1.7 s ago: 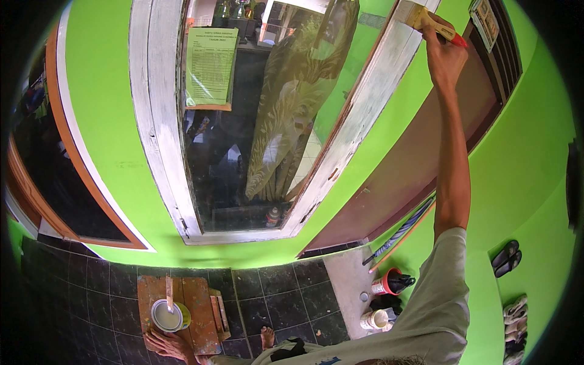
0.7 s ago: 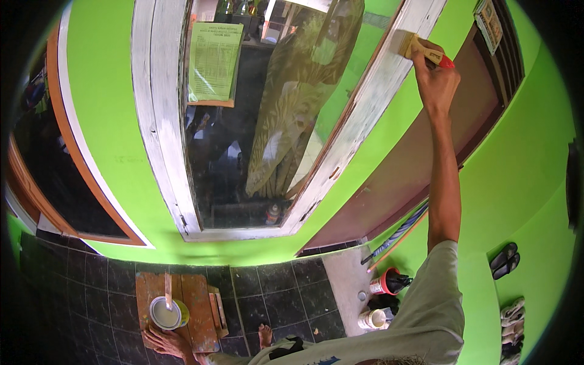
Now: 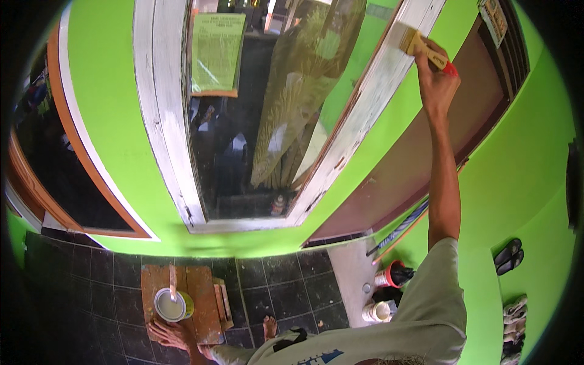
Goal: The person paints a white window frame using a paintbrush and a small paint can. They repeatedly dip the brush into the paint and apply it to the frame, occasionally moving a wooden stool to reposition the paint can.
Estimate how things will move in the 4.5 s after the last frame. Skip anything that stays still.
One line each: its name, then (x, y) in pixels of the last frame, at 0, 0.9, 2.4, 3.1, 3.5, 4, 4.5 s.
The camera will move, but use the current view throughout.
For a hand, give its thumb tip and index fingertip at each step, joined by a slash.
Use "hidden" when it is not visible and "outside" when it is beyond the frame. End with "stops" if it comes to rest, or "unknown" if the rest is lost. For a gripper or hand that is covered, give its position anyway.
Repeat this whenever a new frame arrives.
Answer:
wooden paintbrush with red tip: (422, 48) (370, 117) (351, 148) (287, 212) (180, 274) (170, 294) (169, 294)
right hand: (414, 52)/(420, 45) (365, 122)/(370, 111) (347, 152)/(350, 140) (290, 213)/(289, 202) (178, 277)/(176, 268) (173, 297)/(174, 291) (173, 296)/(171, 290)

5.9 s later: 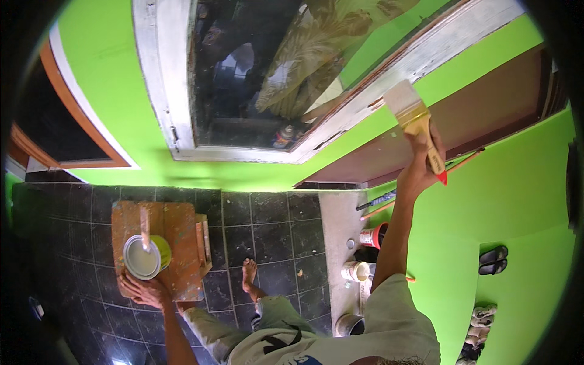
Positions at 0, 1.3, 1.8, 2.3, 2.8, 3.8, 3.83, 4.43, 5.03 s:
wooden paintbrush with red tip: (418, 126) (415, 84) (390, 97) (429, 78) (410, 94) (409, 92) (407, 92) (393, 97) (374, 114)
right hand: (423, 137)/(430, 126) (410, 83)/(419, 76) (386, 98)/(395, 89) (425, 78)/(435, 69) (405, 95)/(414, 84) (408, 88)/(417, 78) (406, 90)/(416, 80) (388, 98)/(397, 84) (372, 116)/(378, 101)

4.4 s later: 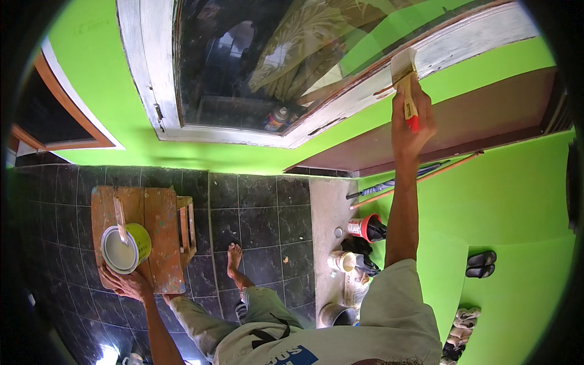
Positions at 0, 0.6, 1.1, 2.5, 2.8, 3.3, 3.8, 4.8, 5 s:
wooden paintbrush with red tip: (406, 89) (383, 104) (381, 99) (354, 121) (356, 115) (353, 118) (291, 185) (299, 208) (297, 205)
right hand: (401, 89)/(413, 75) (380, 107)/(389, 91) (375, 102)/(387, 85) (351, 123)/(359, 108) (352, 118)/(361, 103) (345, 123)/(357, 107) (291, 186)/(293, 180) (305, 210)/(302, 202) (303, 208)/(300, 199)

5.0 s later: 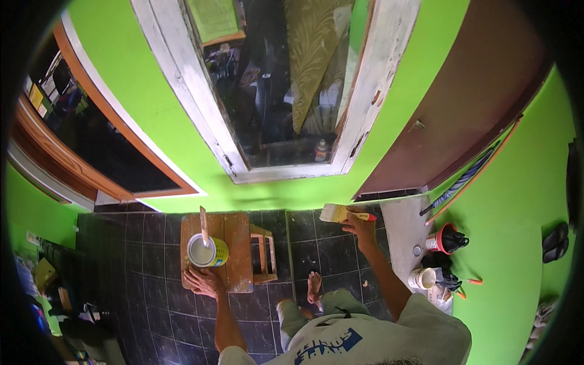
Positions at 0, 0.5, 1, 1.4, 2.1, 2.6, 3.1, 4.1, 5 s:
wooden paintbrush with red tip: (344, 214) (333, 217) (235, 207) (200, 220) (236, 216) (319, 228) (325, 228) (348, 234) (326, 237)
small yellow paint can with stirring stick: (206, 251) (206, 251) (206, 253) (205, 250) (245, 256) (318, 250) (323, 242) (318, 238) (318, 238)
left hand: (200, 271)/(187, 268) (203, 270)/(190, 267) (225, 271)/(207, 261) (226, 271)/(211, 262) (237, 277)/(238, 271) (323, 267)/(304, 244) (326, 251)/(315, 236) (311, 249)/(308, 239) (264, 246)/(261, 247)
right hand: (348, 216)/(347, 210) (344, 220)/(338, 212) (245, 208)/(240, 200) (204, 221)/(200, 219) (244, 221)/(238, 211) (326, 231)/(322, 226) (331, 229)/(328, 226) (351, 236)/(349, 233) (324, 237)/(325, 235)

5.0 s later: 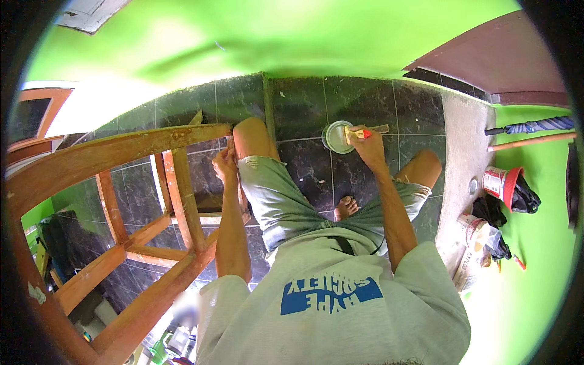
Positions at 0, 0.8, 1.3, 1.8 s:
wooden paintbrush with red tip: (356, 135) (352, 135) (364, 138) (371, 142)
right hand: (352, 136)/(353, 130) (349, 138)/(351, 132) (366, 138)/(366, 133) (384, 142)/(378, 141)

